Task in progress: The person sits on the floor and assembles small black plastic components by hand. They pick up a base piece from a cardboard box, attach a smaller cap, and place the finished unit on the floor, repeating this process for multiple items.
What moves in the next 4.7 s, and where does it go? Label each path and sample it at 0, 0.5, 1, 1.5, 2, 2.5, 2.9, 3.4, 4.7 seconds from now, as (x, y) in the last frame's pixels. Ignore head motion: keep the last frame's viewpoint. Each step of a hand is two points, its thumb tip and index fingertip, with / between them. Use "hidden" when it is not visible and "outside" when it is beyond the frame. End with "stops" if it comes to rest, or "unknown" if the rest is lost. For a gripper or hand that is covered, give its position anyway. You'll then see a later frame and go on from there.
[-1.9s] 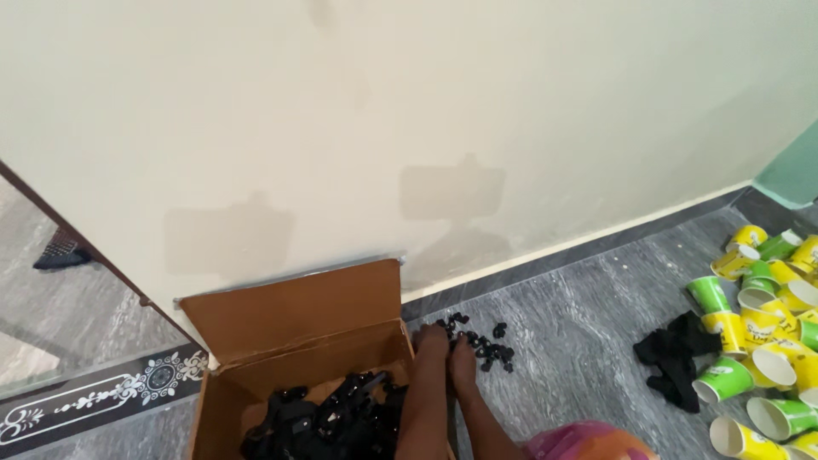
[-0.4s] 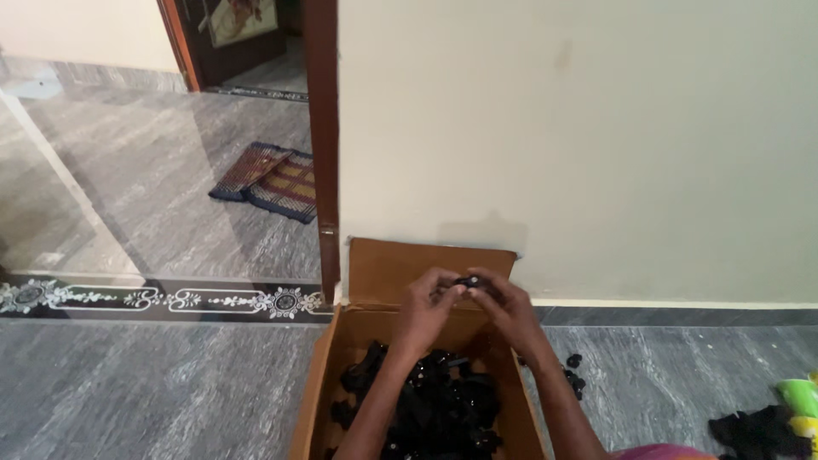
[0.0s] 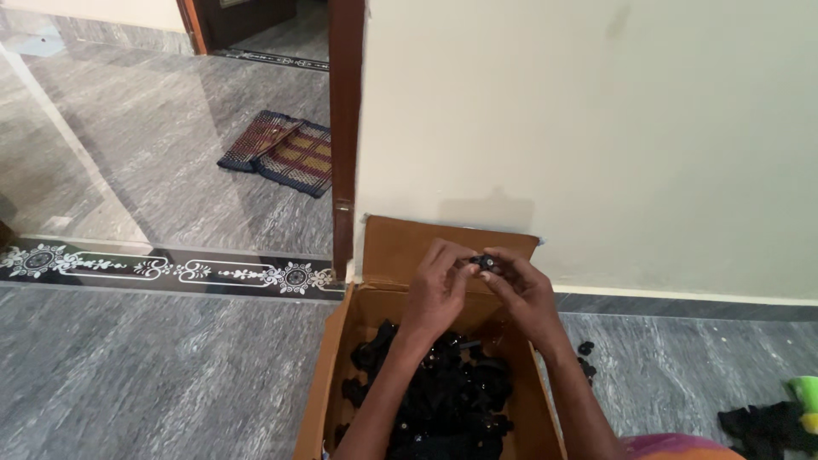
small black plastic component: (483, 262) (478, 263) (488, 276) (477, 267) (487, 271) (500, 285) (497, 279) (494, 276) (492, 272)
left hand: (474, 267)/(475, 258) (472, 267)/(474, 258) (482, 277)/(482, 270) (469, 269)/(471, 261) (480, 272)/(480, 266) (494, 285)/(494, 279) (492, 283)/(491, 274) (488, 279)/(488, 273) (488, 273)/(492, 265)
right hand: (487, 277)/(488, 252) (491, 289)/(484, 281) (517, 289)/(504, 288) (493, 292)/(487, 284) (509, 281)/(504, 278) (519, 275)/(510, 272) (515, 269)/(515, 250) (509, 281)/(499, 268) (490, 284)/(490, 271)

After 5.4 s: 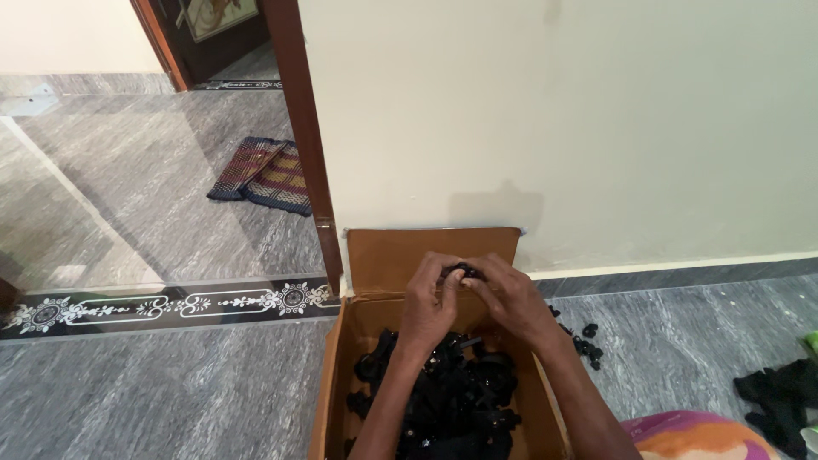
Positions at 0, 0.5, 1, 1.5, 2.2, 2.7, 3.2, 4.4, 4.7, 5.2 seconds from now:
right hand: (468, 284)/(467, 260) (468, 283)/(468, 262) (468, 281)/(469, 266) (481, 268)/(475, 267) (477, 271)/(481, 290) (473, 271)/(486, 290) (471, 274)/(485, 288) (470, 286)/(467, 267) (464, 289)/(462, 267) (470, 290)/(471, 266)

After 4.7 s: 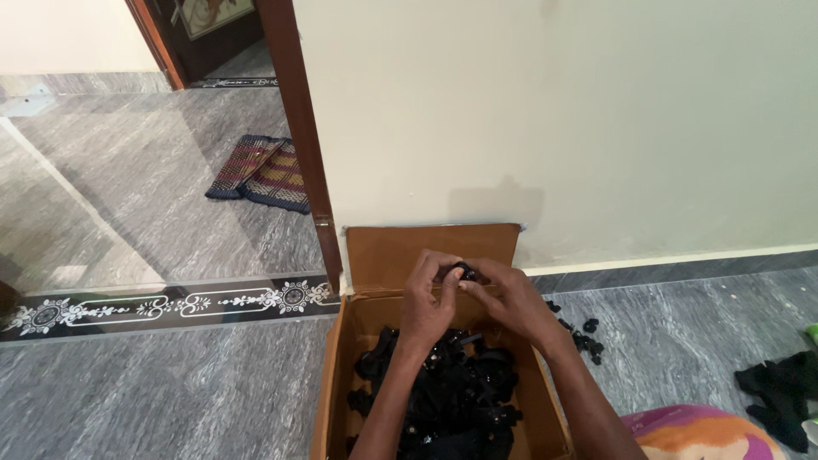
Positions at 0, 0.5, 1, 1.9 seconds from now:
right hand: (462, 287)/(460, 264) (468, 288)/(469, 264) (468, 291)/(468, 269) (470, 283)/(486, 280)

